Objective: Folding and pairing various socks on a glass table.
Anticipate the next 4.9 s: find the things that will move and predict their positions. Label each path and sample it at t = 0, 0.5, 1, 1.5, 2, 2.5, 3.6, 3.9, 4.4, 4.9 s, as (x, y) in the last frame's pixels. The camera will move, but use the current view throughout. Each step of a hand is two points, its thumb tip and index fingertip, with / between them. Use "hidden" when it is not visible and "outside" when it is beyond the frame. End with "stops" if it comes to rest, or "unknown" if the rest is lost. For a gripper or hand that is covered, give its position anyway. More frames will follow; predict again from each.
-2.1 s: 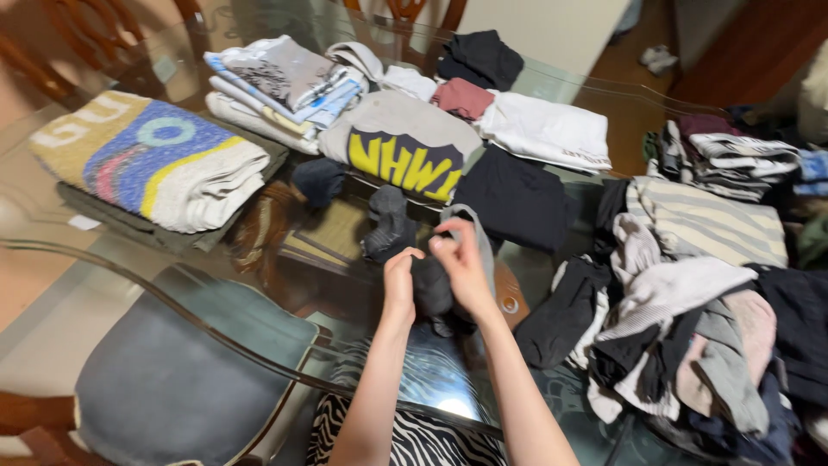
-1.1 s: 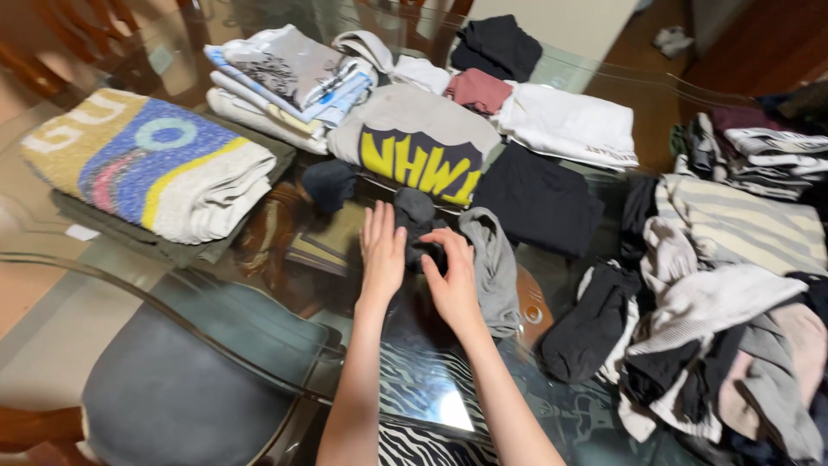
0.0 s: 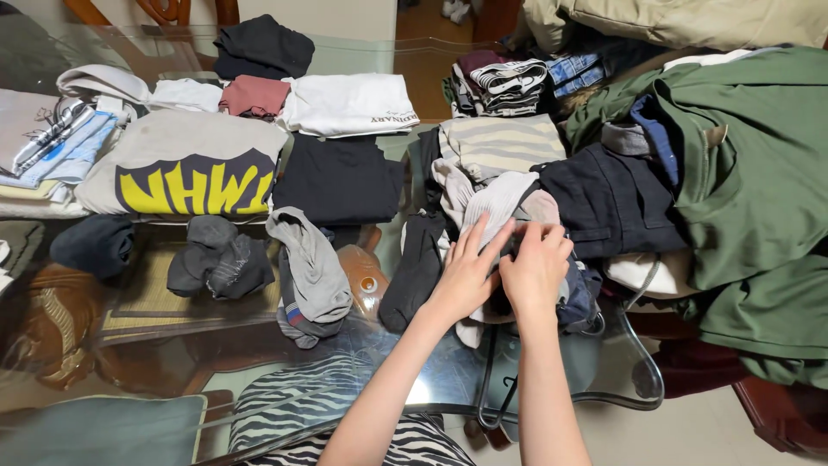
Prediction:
grey ankle sock: (501, 251) (482, 235) (355, 248) (357, 233) (269, 284) (311, 284) (347, 275) (355, 266) (372, 248) (355, 279)
grey ankle sock: (312, 265) (312, 265) (312, 265) (312, 265) (312, 265) (312, 265) (312, 265) (312, 265) (316, 271) (294, 268)
left hand: (497, 270)/(510, 223) (484, 271)/(484, 239) (363, 265)/(359, 212) (404, 255)/(397, 232) (251, 270)/(255, 262) (304, 277)/(261, 269) (310, 277)/(295, 251) (337, 289)/(336, 281) (298, 244)/(282, 253) (272, 234)/(264, 229)
right hand: (510, 258)/(523, 232) (492, 210)/(493, 206) (361, 219)/(361, 214) (356, 214)/(356, 206) (300, 325)/(304, 284) (331, 265)/(329, 253) (370, 251)/(357, 216) (391, 234)/(381, 201) (407, 225)/(411, 206) (386, 238)/(385, 218)

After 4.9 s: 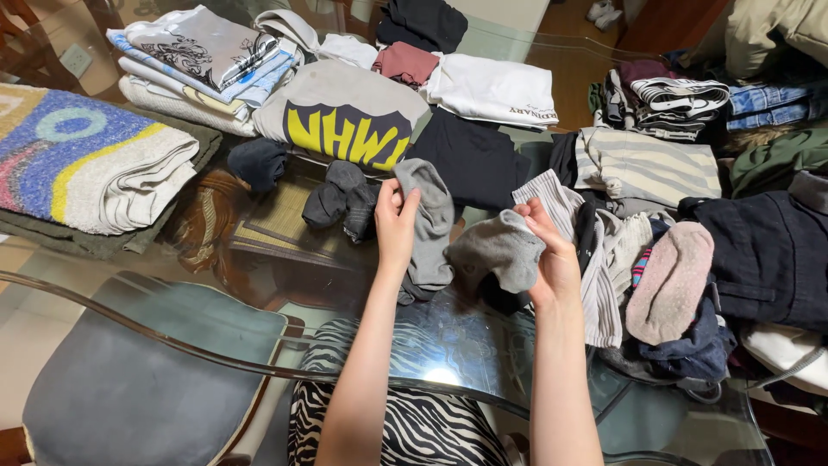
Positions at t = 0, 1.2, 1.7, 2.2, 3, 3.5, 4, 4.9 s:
grey ankle sock: (498, 251) (422, 248) (425, 246) (409, 258) (418, 255) (405, 205) (398, 207) (398, 207)
grey ankle sock: (430, 227) (397, 254) (405, 190) (402, 195) (418, 199) hidden hidden hidden
navy sock with red trim: hidden hidden hidden (422, 218) (446, 235) (436, 239) (464, 243) (464, 243)
black sock with grey patches: (516, 252) (516, 252) (516, 252) (516, 252) (516, 252) (516, 252) (492, 231) (460, 245)
left hand: (416, 191)/(410, 185) (397, 207)/(399, 195) (416, 228)/(396, 201) (403, 228)/(402, 220) (420, 248)/(424, 219) (436, 232)/(433, 204) (454, 235)/(456, 195) (436, 220)/(436, 211)
right hand: (531, 222)/(534, 203) (411, 212)/(434, 155) (430, 223)/(442, 200) (441, 223)/(441, 213) (459, 204)/(461, 195) (438, 215)/(437, 199) (490, 241)/(499, 233) (493, 193)/(496, 189)

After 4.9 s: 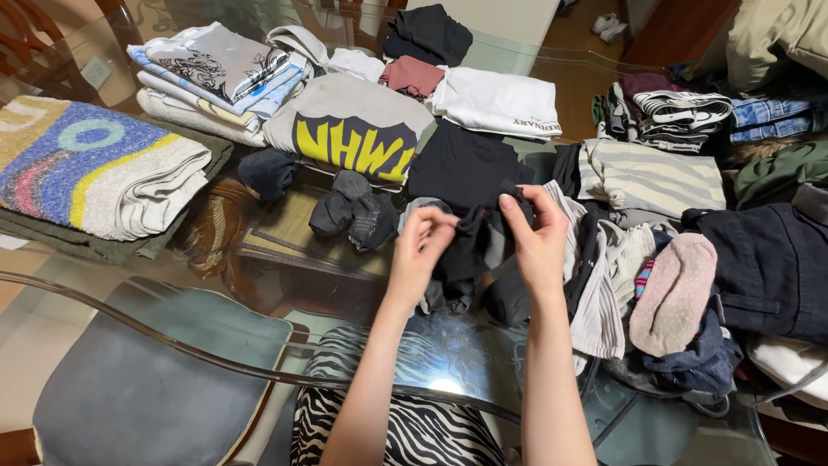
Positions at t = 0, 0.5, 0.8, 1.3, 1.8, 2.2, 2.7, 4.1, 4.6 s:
black sock with grey patches: (471, 249) (459, 248) (434, 258) (466, 254) stops
black Nike sock: (583, 256) (583, 256) (583, 256) (583, 256) (635, 242) (527, 255) (464, 256) (485, 252) (510, 222)
left hand: (448, 225)/(447, 217) (453, 249)/(452, 243) (428, 262)/(404, 243) (523, 245)/(520, 223) (620, 311)/(620, 279) (521, 232)/(517, 217) (457, 261)/(452, 238) (466, 243)/(482, 233) (479, 230)/(485, 209)
right hand: (503, 200)/(506, 196) (471, 154)/(477, 140) (427, 228)/(431, 202) (526, 227)/(531, 208) (641, 247)/(647, 245) (552, 225)/(555, 208) (475, 246)/(470, 247) (500, 254)/(492, 236) (524, 249)/(501, 215)

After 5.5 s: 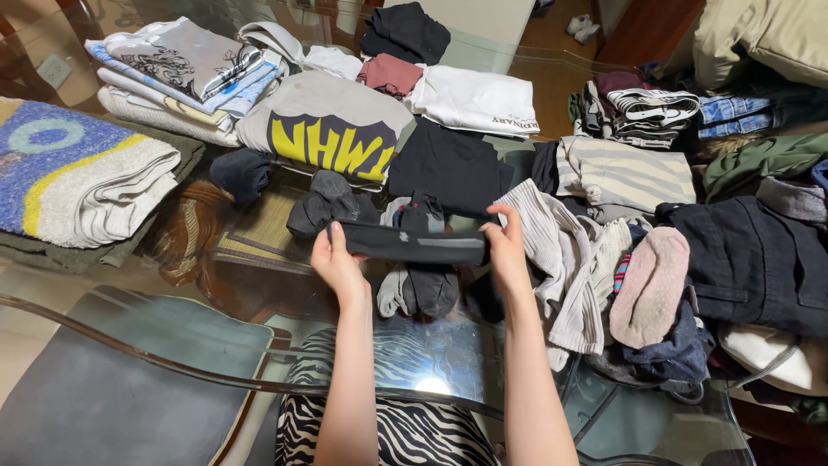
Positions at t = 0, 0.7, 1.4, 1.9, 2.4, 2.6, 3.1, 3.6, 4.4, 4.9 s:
black Nike sock: (411, 245) (415, 241) (431, 248) (434, 266) (432, 288) stops
pair of white ribbed socks: (556, 259) (556, 259) (556, 259) (556, 259) (556, 259) (551, 218) (555, 240) (445, 202) (462, 207) (440, 215)
left hand: (333, 224)/(344, 225) (329, 237)/(342, 233) (433, 218)/(428, 202) (425, 243)/(422, 228) (449, 251)/(441, 221) (519, 250)/(515, 235) (524, 223)/(521, 223) (402, 171)/(401, 156) (447, 215)/(433, 191) (409, 200)/(404, 180)
right hand: (487, 229)/(488, 210) (497, 225)/(492, 196) (449, 199)/(479, 160) (428, 221)/(423, 199) (472, 218)/(473, 190) (543, 232)/(568, 205) (553, 222)/(560, 210) (499, 191)/(510, 155) (502, 187)/(523, 155) (487, 203)/(494, 188)

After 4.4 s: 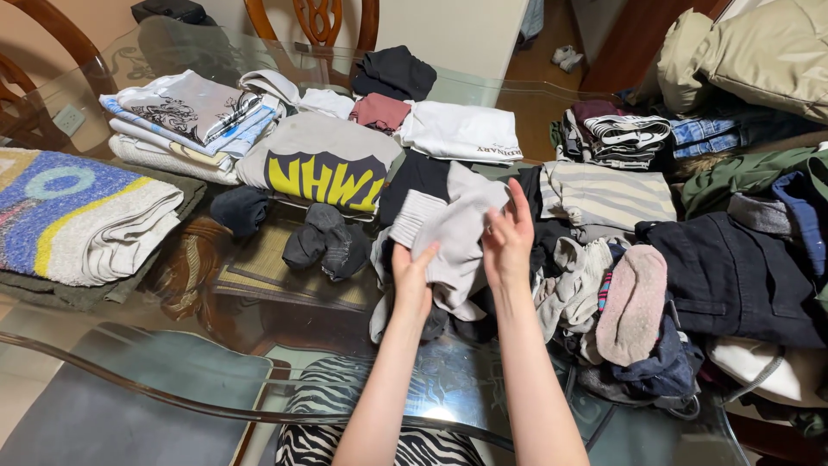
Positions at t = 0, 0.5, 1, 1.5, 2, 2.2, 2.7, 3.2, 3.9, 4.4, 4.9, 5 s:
pair of white ribbed socks: (450, 236) (428, 244) (442, 240) (484, 157) (486, 160) (493, 166) (494, 164) (497, 171) (477, 200) (476, 226) (470, 242) (475, 241)
left hand: (438, 243)/(424, 220) (400, 229)/(396, 210) (382, 222)/(400, 213) (457, 150)/(486, 146) (470, 125)/(480, 135) (489, 127)/(483, 134) (504, 122)/(495, 139) (519, 156)/(512, 148) (461, 196)/(473, 184) (452, 222)/(457, 222) (448, 226)/(453, 231) (447, 231)/(454, 232)
right hand: (490, 213)/(511, 181) (477, 229)/(484, 214) (492, 213)/(486, 211) (510, 140)/(494, 149) (516, 122)/(502, 133) (516, 114)/(504, 109) (521, 114)/(505, 129) (520, 133)/(498, 152) (531, 170)/(502, 187) (535, 194)/(502, 205) (529, 202)/(496, 218) (528, 202)/(498, 217)

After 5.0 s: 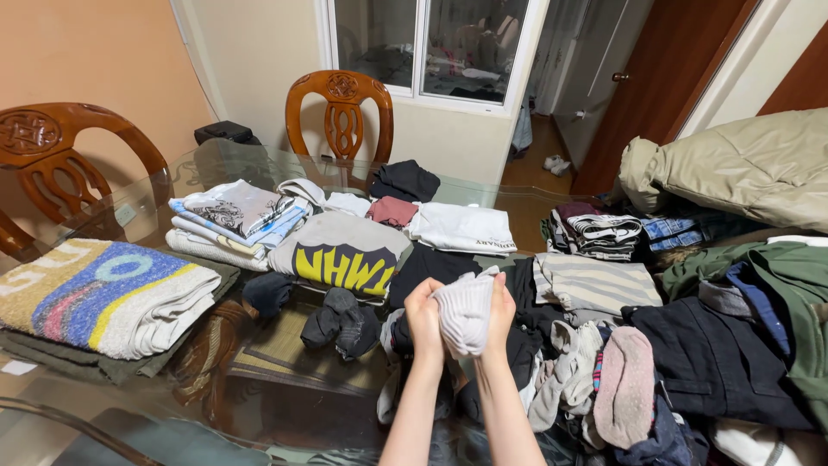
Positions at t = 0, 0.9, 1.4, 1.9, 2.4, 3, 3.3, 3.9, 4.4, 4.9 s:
pair of white ribbed socks: (464, 313) (315, 309) (245, 317) (243, 313) stops
plain black ankle sock: (471, 395) (471, 395) (471, 395) (471, 395) (471, 395) (516, 333) (494, 318) (497, 325) stops
cream frilled sock: (567, 369) (567, 369) (567, 369) (567, 369) (567, 369) (567, 369) (567, 369) (553, 344) (555, 339) (563, 291)
left hand: (438, 301)/(444, 302) (302, 318)/(266, 308) (242, 343)/(219, 317) (263, 328)/(255, 310) (466, 308)/(466, 281) (508, 364)/(492, 339) (494, 358)/(489, 323) (520, 365)/(510, 330) (524, 367)/(516, 337) (564, 324)/(535, 279)
right hand: (503, 277)/(479, 289) (324, 323)/(332, 319) (244, 329)/(250, 311) (265, 317)/(268, 303) (466, 295)/(469, 278) (515, 343)/(540, 330) (494, 333)/(506, 314) (565, 321)/(587, 300) (585, 300)/(590, 300) (606, 269)/(605, 263)

